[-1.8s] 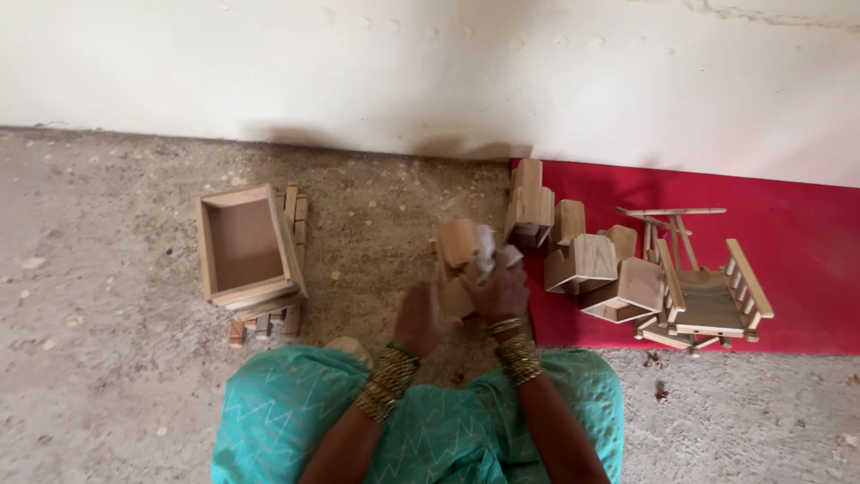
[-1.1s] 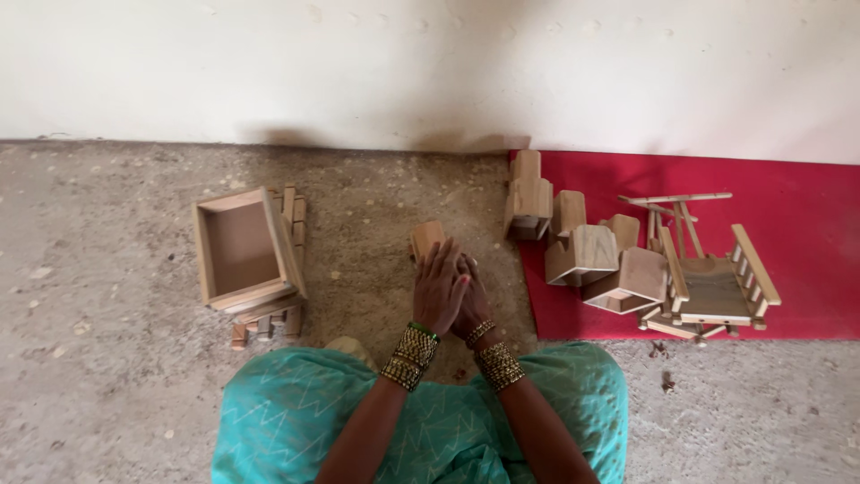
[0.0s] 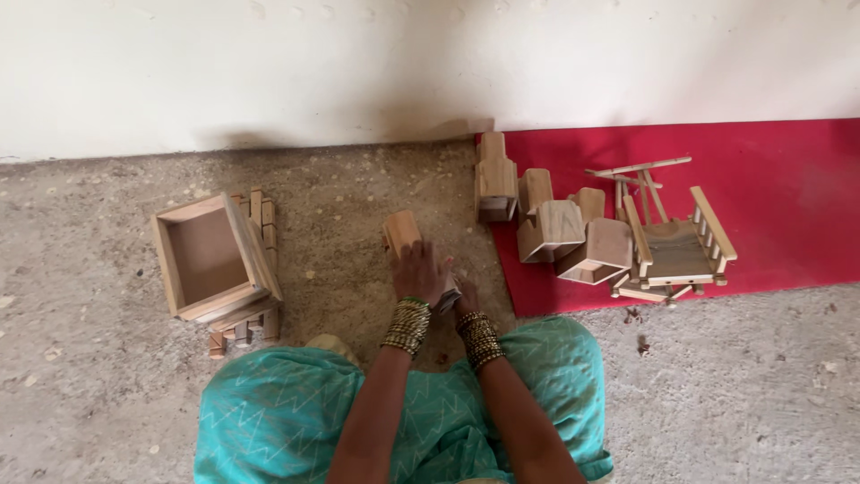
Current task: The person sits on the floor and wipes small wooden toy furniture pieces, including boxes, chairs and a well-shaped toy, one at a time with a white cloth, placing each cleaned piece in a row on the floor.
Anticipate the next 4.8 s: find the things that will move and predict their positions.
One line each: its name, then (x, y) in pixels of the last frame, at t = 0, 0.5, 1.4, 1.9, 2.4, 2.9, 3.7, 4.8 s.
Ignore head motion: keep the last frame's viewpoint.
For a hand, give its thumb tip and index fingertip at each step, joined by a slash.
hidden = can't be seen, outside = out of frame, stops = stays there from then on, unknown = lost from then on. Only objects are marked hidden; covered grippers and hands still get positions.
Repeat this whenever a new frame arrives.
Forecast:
white cloth: (449, 293) (384, 276) (430, 299) (460, 233) (488, 256) (480, 259) (385, 257) (493, 228)
wooden toy tractor body: (406, 242) (379, 264) (400, 260) (450, 285) (454, 297) (429, 283) (444, 281) (419, 277)
left hand: (449, 260)/(428, 244) (361, 265)/(353, 257) (400, 262)/(384, 268) (451, 316)/(441, 300) (427, 310)/(423, 277) (401, 275)/(350, 252) (412, 289)/(379, 253) (392, 270)/(376, 247)
right hand: (448, 265)/(434, 257) (384, 289)/(376, 275) (432, 268)/(431, 273) (455, 238)/(453, 231) (496, 246)/(500, 247) (482, 247)/(478, 244) (381, 247)/(371, 238) (500, 240)/(501, 227)

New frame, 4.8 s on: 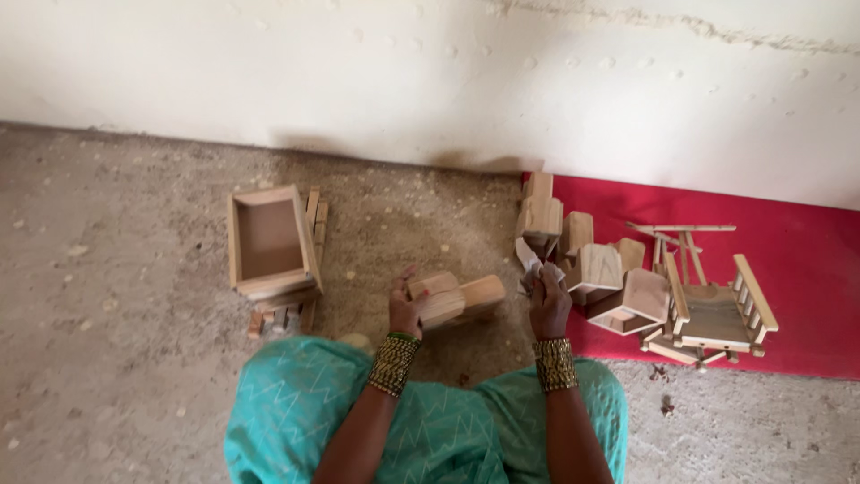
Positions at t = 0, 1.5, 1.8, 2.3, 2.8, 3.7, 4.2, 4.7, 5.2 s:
white cloth: (533, 263) (590, 274) (581, 269) (469, 300) (456, 282) (443, 274) (465, 323) (461, 311) (469, 308)
wooden toy tractor body: (453, 298) (344, 204) stops
wooden toy tractor body: (540, 212) (544, 206) (511, 218) (437, 275) (435, 270) (436, 273) (442, 275) (446, 284) (440, 291)
left hand: (429, 287)/(418, 263) (542, 233)/(559, 188) (495, 242)/(498, 205) (440, 303)/(445, 270) (411, 260)/(420, 252) (434, 296)/(430, 266) (468, 292)/(426, 263) (438, 298)/(415, 289) (409, 281)/(403, 291)
right hand: (539, 276)/(542, 264) (594, 284)/(602, 276) (582, 278)/(588, 271) (464, 303)/(473, 283) (413, 313)/(411, 270) (439, 265)/(439, 247) (473, 314)/(475, 300) (461, 304)/(456, 300) (461, 301)/(462, 287)

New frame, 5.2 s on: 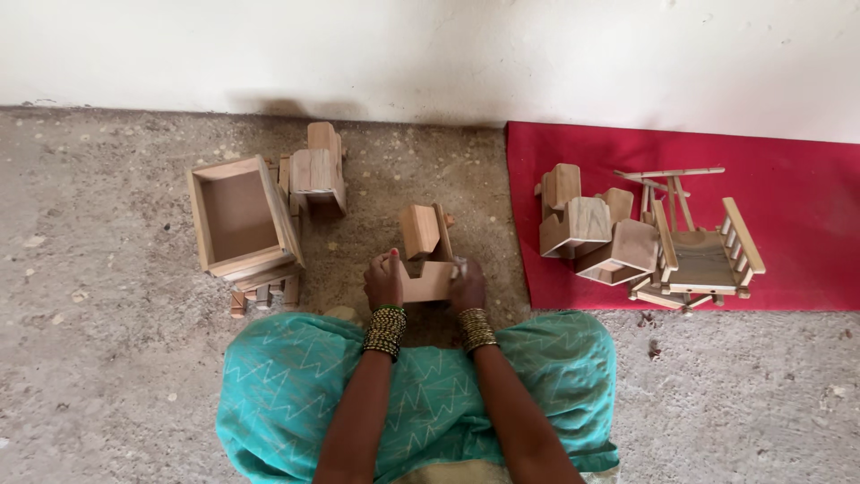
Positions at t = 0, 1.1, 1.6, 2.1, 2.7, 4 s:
white cloth: (458, 269) (525, 252) (462, 229) (524, 258) (479, 240) (593, 203)
wooden toy tractor body: (427, 254) (450, 241) (453, 254) (465, 277) (454, 268) (368, 174)
left hand: (395, 247)/(389, 256) (427, 267)/(406, 232) (431, 273)/(419, 237) (453, 297)/(443, 246) (451, 288)/(426, 241) (395, 207)/(372, 175)
right hand: (450, 263)/(449, 249) (511, 232)/(513, 238) (447, 252)/(451, 235) (484, 256)/(490, 261) (476, 224)/(473, 226) (552, 209)/(586, 190)

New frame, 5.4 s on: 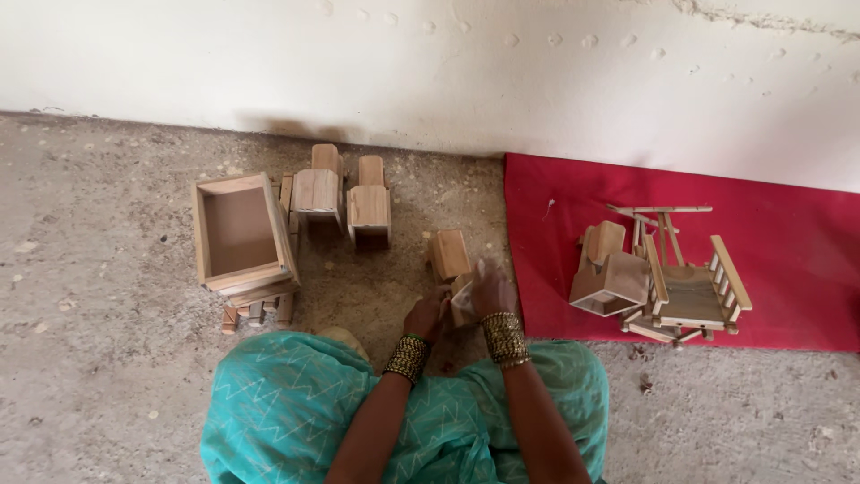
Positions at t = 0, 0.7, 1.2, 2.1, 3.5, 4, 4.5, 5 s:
white cloth: (473, 286) (501, 295) (440, 307) (488, 270) (428, 283) (477, 292) (435, 271) (440, 280)
wooden toy tractor body: (457, 273) (463, 275) (444, 265) (455, 275) (425, 271) (449, 275) (463, 276) (458, 277)
left hand: (449, 296)/(449, 285) (470, 314)/(443, 276) (447, 295)/(432, 253) (471, 329)/(452, 264) (395, 268)/(384, 261) (447, 284)/(421, 249) (435, 290)/(429, 259) (439, 276)/(435, 255)
right hand: (471, 272)/(485, 260) (491, 264)/(474, 261) (443, 289)/(443, 262) (514, 249)/(507, 246) (419, 301)/(418, 269) (477, 287)/(474, 277) (438, 298)/(431, 274) (473, 272)/(474, 259)

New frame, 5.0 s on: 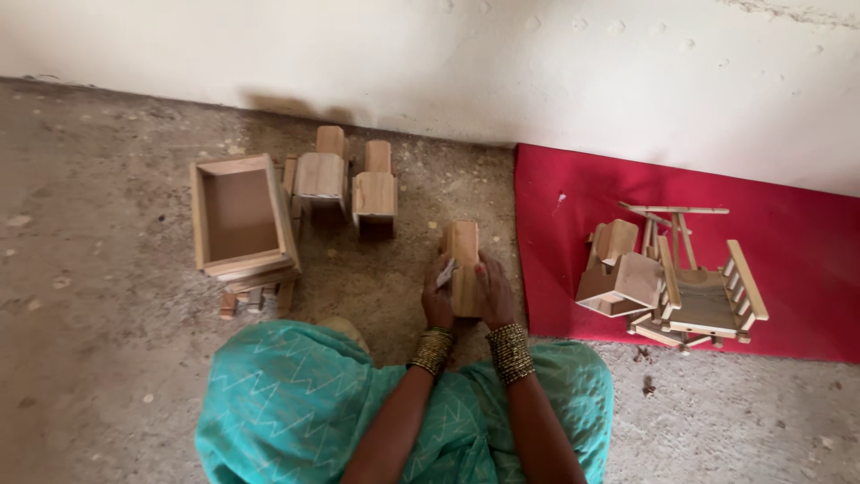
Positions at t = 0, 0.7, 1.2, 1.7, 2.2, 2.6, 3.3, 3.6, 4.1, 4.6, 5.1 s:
white cloth: (445, 273) (468, 238) (438, 259) (454, 220) (425, 268) (464, 235) (366, 255) (366, 257) (362, 244) (641, 275) (665, 291)
wooden toy tractor body: (464, 270) (468, 277) (466, 275) (467, 283) (463, 286) (465, 288) (460, 251) (422, 182) stops
left hand: (444, 269)/(440, 247) (476, 249)/(479, 228) (472, 295)/(486, 284) (453, 219)/(448, 193) (410, 232)/(405, 217) (454, 236)/(468, 222) (355, 235)/(359, 225) (356, 234)/(360, 222) (378, 249)/(373, 232) (453, 335)/(463, 311) (442, 324)/(453, 303)
right hand: (479, 266)/(480, 252) (457, 302)/(484, 292) (459, 300)/(478, 290) (465, 308)/(476, 308) (481, 299)/(482, 307) (473, 302)/(482, 297) (447, 261)/(472, 237) (409, 199)/(432, 176) (375, 264)/(389, 234) (630, 258)/(640, 266) (653, 277)/(660, 293)

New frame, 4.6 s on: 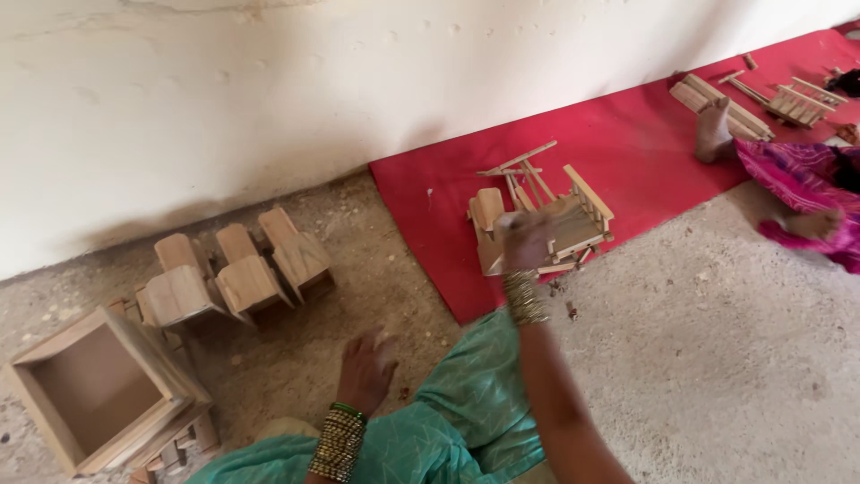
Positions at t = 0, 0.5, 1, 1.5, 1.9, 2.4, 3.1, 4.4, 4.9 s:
white cloth: (517, 225) (543, 226) (573, 196) (384, 314) (340, 278) (327, 267) (335, 173) (373, 341) hidden
wooden toy cart with railings and yoke: (570, 222) (570, 219) (586, 195) (352, 300) (344, 304) (370, 314) (395, 323) (315, 301) (365, 318)
left hand: (395, 363)/(393, 336) (380, 359)/(380, 334) (381, 345)/(378, 321) (331, 332)/(339, 305) (291, 327)/(316, 309) (306, 327)/(317, 303) (337, 324)/(358, 326) (256, 334)/(282, 310) (303, 317)/(324, 298)
right hand: (503, 215)/(513, 217) (528, 220)/(540, 229) (559, 198)/(570, 193) (373, 326)/(370, 308) (323, 309)/(327, 289) (332, 300)/(322, 264) (345, 186)/(340, 154) (384, 343)/(366, 335) (418, 300)/(402, 288)

